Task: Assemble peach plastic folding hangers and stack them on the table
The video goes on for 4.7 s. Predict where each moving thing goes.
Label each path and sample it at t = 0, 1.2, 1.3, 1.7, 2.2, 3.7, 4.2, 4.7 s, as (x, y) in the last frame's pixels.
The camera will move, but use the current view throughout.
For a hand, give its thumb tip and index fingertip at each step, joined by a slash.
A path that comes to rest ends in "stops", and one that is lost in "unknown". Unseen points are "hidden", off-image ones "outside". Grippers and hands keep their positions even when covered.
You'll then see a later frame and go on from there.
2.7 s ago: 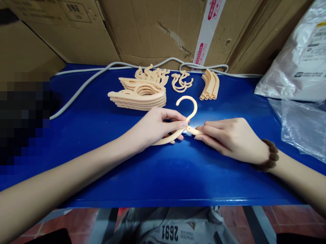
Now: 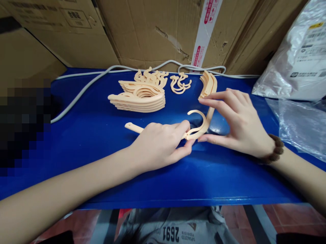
peach plastic folding hanger: (188, 135) (198, 137) (204, 136) (209, 134) (211, 129) (205, 118) (205, 118) (213, 120)
small curved peach hanger clip: hidden hidden hidden hidden hidden (139, 76) (139, 78) (150, 90)
left hand: (189, 139)/(183, 135) (191, 143)/(189, 135) (192, 145)/(191, 137) (194, 147)/(188, 143) (191, 139)/(188, 137) (144, 67)/(127, 69) (148, 72)/(134, 71) outside/(170, 4)
right hand: (199, 136)/(200, 103) (202, 124)/(202, 124) (201, 124)/(204, 123) (207, 121)/(205, 122) (209, 118)/(201, 118) (196, 141)/(188, 136) (196, 141)/(189, 138) (197, 140)/(192, 136)

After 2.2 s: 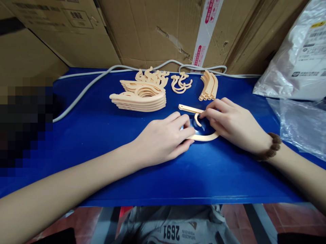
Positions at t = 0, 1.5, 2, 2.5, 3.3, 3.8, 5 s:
peach plastic folding hanger: (211, 129) (206, 118) (206, 117) (213, 119) (214, 121) (214, 117) (215, 114)
small curved peach hanger clip: hidden (140, 75) (140, 78) (151, 89) (178, 120) (178, 117) (182, 129)
left hand: (192, 138)/(188, 136) (145, 66)/(128, 69) (149, 71)/(135, 71) outside/(171, 4) (188, 121)/(182, 126) (185, 118)/(176, 123) (186, 136)/(174, 132)
right hand: (209, 118)/(202, 117) (197, 140)/(189, 135) (196, 140)/(189, 137) (197, 139)/(192, 135) (198, 139)/(194, 136) (200, 135)/(194, 131) (199, 134)/(201, 132)

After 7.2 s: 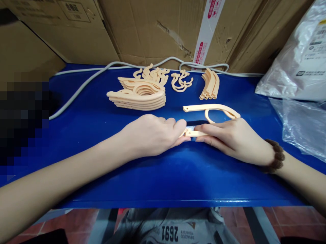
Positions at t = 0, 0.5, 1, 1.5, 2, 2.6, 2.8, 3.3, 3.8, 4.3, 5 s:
peach plastic folding hanger: (214, 116) (213, 116) (216, 115) (215, 116) (216, 115) (216, 115) (215, 115) (215, 115) (207, 112) (205, 119) (210, 125)
small curved peach hanger clip: (182, 134) (184, 135) (183, 133) (183, 133) (181, 134) (181, 133) (180, 134) (179, 131) (176, 125) (177, 131) (182, 110)
left hand: (189, 136)/(172, 134) (187, 136)/(171, 134) (187, 137)/(170, 134) (186, 135)/(170, 135) (185, 135)/(170, 135) (188, 134)/(172, 135) (188, 136)/(172, 134) (183, 130)/(174, 130) (180, 125)/(172, 123) (181, 131)/(176, 130) (179, 139)/(185, 142)
right hand: (200, 137)/(194, 134) (200, 140)/(195, 135) (199, 139)/(196, 133) (198, 139)/(195, 133) (198, 139)/(196, 133) (198, 138)/(198, 134) (197, 138)/(197, 133) (197, 136)/(196, 130) (213, 112)/(213, 113) (209, 115)/(204, 119) (212, 115)/(208, 113)

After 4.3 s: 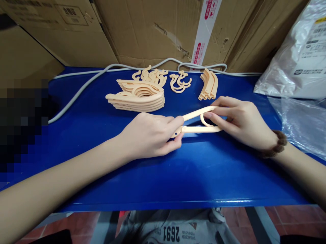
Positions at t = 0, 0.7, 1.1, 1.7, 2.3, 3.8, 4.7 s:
peach plastic folding hanger: (204, 120) (209, 126) (212, 124) (213, 123) (208, 126) (179, 137) (173, 137)
small curved peach hanger clip: (176, 132) (181, 111) (193, 126) (194, 129) (193, 134) (185, 123) (185, 121)
left hand: (180, 132)/(175, 131) (179, 140)/(185, 143) (177, 128)/(182, 135) (186, 140)/(181, 135) (185, 134)/(182, 131) (178, 127)/(182, 122) (177, 123)/(179, 120)
right hand: (208, 115)/(203, 119) (211, 115)/(207, 113) (211, 116)/(209, 111) (210, 116)/(212, 113) (207, 122)/(207, 119) (197, 137)/(195, 130) (196, 141)/(196, 135)

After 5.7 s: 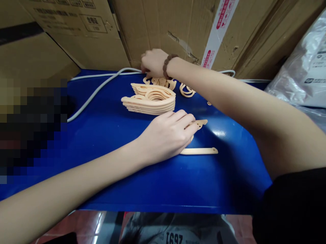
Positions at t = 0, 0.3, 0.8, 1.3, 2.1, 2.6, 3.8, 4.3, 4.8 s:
peach plastic folding hanger: (187, 141) (187, 143) (188, 142) (198, 142) (196, 135) stops
small curved peach hanger clip: (147, 79) (147, 80) (170, 58) (240, 115) (223, 122) (219, 130) (219, 134) (221, 139) (223, 143)
left hand: (194, 130)/(194, 128) (194, 132)/(194, 130) (196, 133)/(195, 131) (199, 143)/(199, 141) (202, 143)/(199, 141) (202, 141)/(200, 137) (201, 143)/(196, 142) stops
right hand: (147, 79)/(144, 71) (144, 81)/(139, 73) (175, 53)/(181, 51) (241, 95)/(237, 107) (219, 126)/(222, 134) (219, 132)/(227, 142) (216, 138)/(216, 133) (213, 140)/(217, 135) (213, 141)/(219, 138)

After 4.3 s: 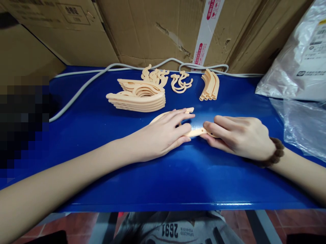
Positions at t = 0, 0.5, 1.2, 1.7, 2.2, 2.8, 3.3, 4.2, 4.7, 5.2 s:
peach plastic folding hanger: (188, 129) (188, 131) (178, 142) (177, 141) (178, 141) (182, 132) (190, 131) (192, 124) (193, 120) (144, 69)
small curved peach hanger clip: (209, 134) (210, 137) (218, 159) (212, 142) (189, 144) (186, 133) (195, 134) (184, 131) (181, 128) (132, 79)
left hand: (189, 139)/(186, 138) (189, 140)/(186, 140) (185, 132)/(187, 121) (186, 131)/(188, 122) (186, 131)/(187, 120) (174, 123)/(190, 124) (176, 125)/(191, 116) (189, 138)/(196, 109) (187, 134)/(195, 103) (139, 92)/(141, 48)
right hand: (203, 136)/(208, 130) (203, 137)/(210, 133) (206, 190)/(192, 149) (207, 158)/(199, 127) (196, 172)/(185, 152) (209, 135)/(193, 133) (205, 128)/(198, 120) (207, 120)/(207, 118) (210, 117)/(222, 128) (202, 134)/(194, 123)

